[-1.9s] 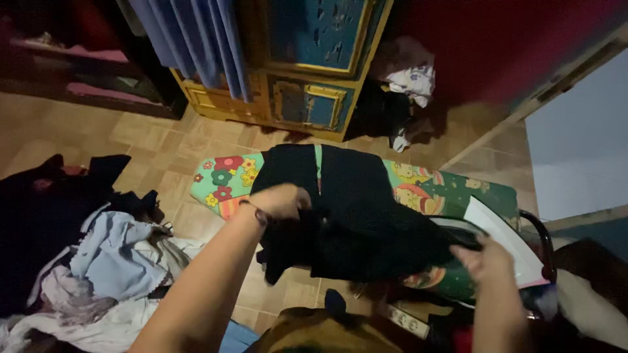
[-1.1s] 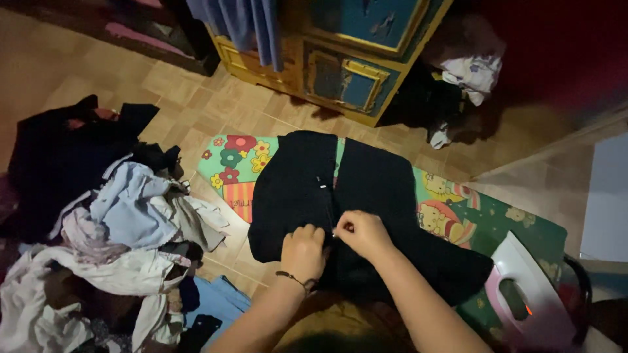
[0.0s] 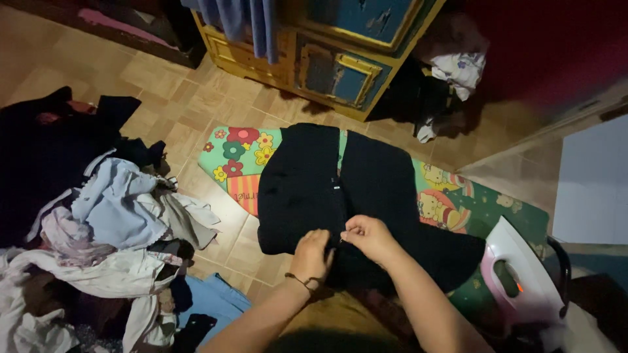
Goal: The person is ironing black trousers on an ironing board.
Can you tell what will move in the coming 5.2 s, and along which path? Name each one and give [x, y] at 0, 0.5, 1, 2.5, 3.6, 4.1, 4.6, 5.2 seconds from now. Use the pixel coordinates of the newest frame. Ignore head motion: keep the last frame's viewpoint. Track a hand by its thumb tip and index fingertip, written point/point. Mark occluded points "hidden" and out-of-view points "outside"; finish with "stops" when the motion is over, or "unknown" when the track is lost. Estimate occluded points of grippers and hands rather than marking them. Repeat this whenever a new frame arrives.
black trousers: [341, 208] [338, 209] [341, 211] [356, 231] [387, 223] [437, 209] [408, 223] [411, 223]
clear spray bottle with blue nozzle: hidden hidden hidden [567, 316] [567, 316] [567, 316] [567, 316] [569, 334]
left hand: [331, 250]/[328, 240] [329, 261]/[332, 249] [328, 275]/[332, 266] [313, 269]/[324, 224] [335, 119]/[342, 105] [288, 216]/[307, 184] [410, 308]/[414, 271] [492, 349]/[510, 332]
right hand: [342, 238]/[344, 232] [348, 253]/[346, 244] [356, 249]/[352, 242] [434, 240]/[423, 222] [512, 237]/[513, 226] [539, 329]/[549, 304] [471, 323]/[472, 317] [561, 339]/[564, 341]

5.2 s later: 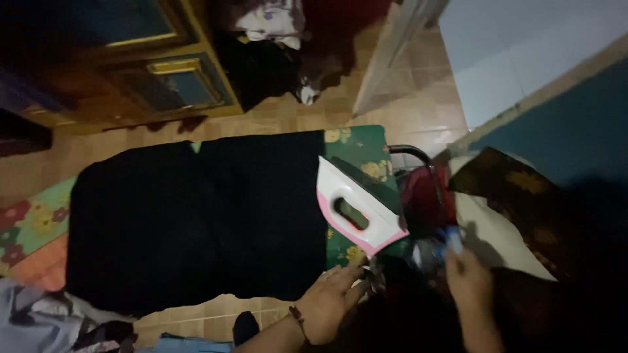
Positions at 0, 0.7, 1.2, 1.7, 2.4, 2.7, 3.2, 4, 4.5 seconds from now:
black trousers: [201, 224] [201, 224] [232, 228] [229, 230] [197, 253] [182, 250] [178, 247] [166, 255] [193, 227]
clear spray bottle with blue nozzle: [434, 252] outside [195, 351] [260, 297] [268, 264] [251, 263] [190, 286] [155, 280] [164, 301]
left hand: [350, 312]/[365, 284] [193, 338]/[223, 285] [126, 290]/[123, 284] [139, 294]/[131, 290] [116, 351]/[107, 337] [124, 311]/[123, 299] [121, 308]/[111, 303] [110, 323]/[76, 312] [71, 257]/[24, 252]
right hand: [447, 254]/[455, 253] [223, 336]/[218, 296] [214, 296]/[226, 290] [277, 241]/[280, 229] [259, 218]/[265, 214] [239, 217]/[250, 205] [177, 253]/[178, 234] [128, 251]/[131, 231] [163, 283]/[151, 254]

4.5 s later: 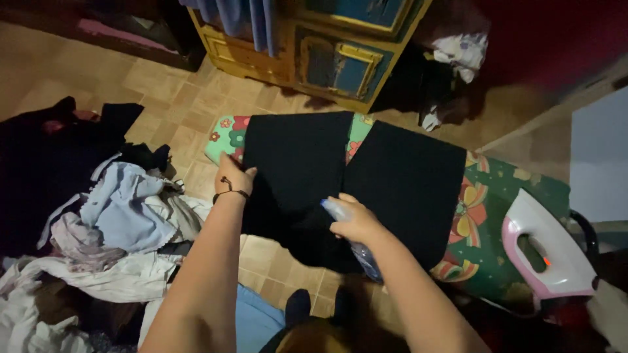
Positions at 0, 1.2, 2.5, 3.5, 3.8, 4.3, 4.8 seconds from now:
black trousers: [343, 191] [337, 227] [354, 208] [370, 197] [375, 199] [509, 6] [353, 218]
clear spray bottle with blue nozzle: [357, 242] [381, 216] [427, 332] [505, 352] [502, 241] outside [440, 349]
left hand: [255, 172]/[225, 152] [314, 310]/[310, 307] [327, 177]/[325, 184] [280, 233]/[276, 227] [276, 142]/[276, 139] outside [234, 262]/[233, 260]
right hand: [337, 227]/[331, 198] [361, 191]/[359, 173] [405, 324]/[400, 309] outside/[511, 201] [541, 215]/[542, 174] outside [433, 348]/[424, 328]

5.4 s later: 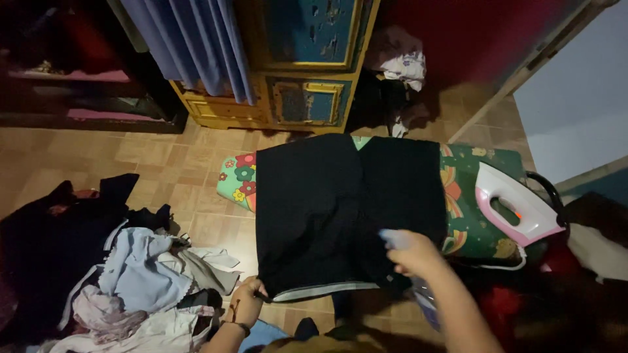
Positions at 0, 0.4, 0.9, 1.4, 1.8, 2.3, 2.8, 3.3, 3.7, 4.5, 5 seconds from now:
black trousers: [348, 216] [347, 209] [357, 229] [349, 223] [347, 227] [353, 238] [348, 264] [330, 255] [326, 258] [351, 245] [418, 236]
clear spray bottle with blue nozzle: [417, 279] [451, 244] [470, 298] [451, 246] [371, 233] [453, 281] [480, 280] [360, 201] [342, 197] [407, 203] [487, 223]
left hand: [261, 297]/[262, 296] [263, 246]/[250, 226] [254, 267]/[247, 260] [258, 240]/[260, 240] [249, 231]/[251, 239] [253, 222]/[246, 218] [244, 252]/[235, 255] [259, 236]/[254, 230] [301, 281]/[297, 276] [357, 237]/[352, 231] [410, 240]/[402, 234]
right hand: [390, 250]/[387, 240] [435, 212]/[434, 205] [457, 284]/[451, 278] [433, 218]/[434, 215] [350, 216]/[349, 211] [442, 256]/[447, 263] [468, 257]/[467, 251] [339, 190]/[332, 172] [317, 189]/[308, 178] [386, 196]/[377, 184] [474, 205]/[475, 197]

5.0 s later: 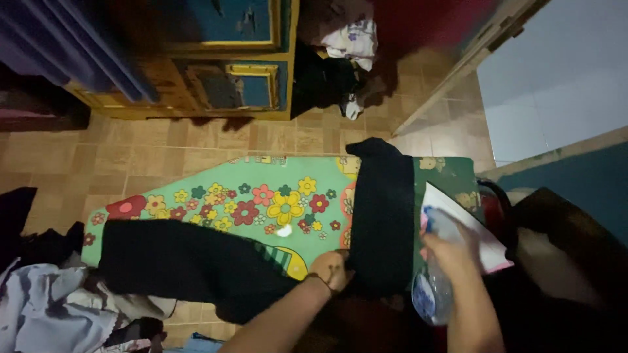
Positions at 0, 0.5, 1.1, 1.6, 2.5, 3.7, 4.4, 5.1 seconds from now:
black trousers: [363, 265] [369, 234] [358, 236] [367, 237] [348, 256] [320, 233] [321, 234] [253, 228]
white and pink iron: [471, 230] [471, 230] [471, 230] [471, 230] [471, 230] [462, 226] [455, 227] [455, 227]
clear spray bottle with blue nozzle: [435, 270] [425, 320] [533, 324] [517, 273] [541, 274] [541, 274] [541, 274] hidden
left hand: [352, 272]/[346, 262] [332, 263]/[329, 263] [320, 262]/[313, 260] [324, 267]/[318, 272] [300, 287]/[288, 288] [312, 243]/[307, 247] [294, 260]/[286, 266] [177, 141]/[173, 114]
right hand: [424, 237]/[427, 224] [406, 283]/[412, 266] [533, 297]/[540, 294] [509, 268]/[509, 267] [361, 274]/[340, 241] [456, 209]/[467, 224] [408, 212]/[415, 190] [443, 222]/[448, 203]

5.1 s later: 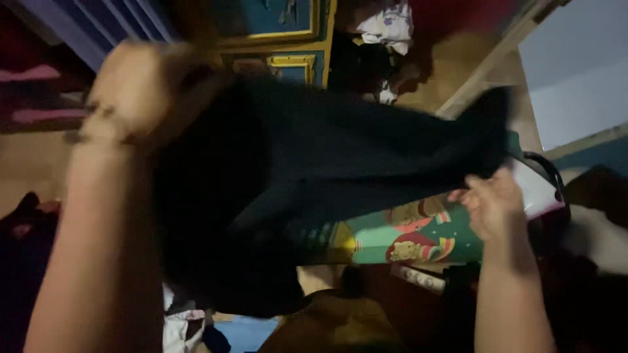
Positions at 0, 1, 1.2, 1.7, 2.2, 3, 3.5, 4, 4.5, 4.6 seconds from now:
black trousers: [285, 172] [283, 195] [286, 178] [280, 200] [286, 204] [290, 192] stops
white and pink iron: [533, 191] [533, 191] [533, 191] [533, 191] [533, 191] [533, 191] [533, 191] [533, 191] [481, 179] [449, 192]
left hand: [222, 86]/[218, 64] [151, 232]/[152, 225] [120, 186]/[119, 187] [113, 262]/[111, 244] [145, 257]/[142, 247] [326, 240]/[307, 203] stops
right hand: [464, 176]/[469, 159] [521, 248]/[528, 243] [482, 195]/[481, 188] [468, 226]/[475, 223] [393, 220]/[404, 197] [361, 252]/[358, 219] [394, 244]/[387, 226] [439, 223]/[439, 215] [477, 183]/[487, 188] [450, 198]/[462, 207]

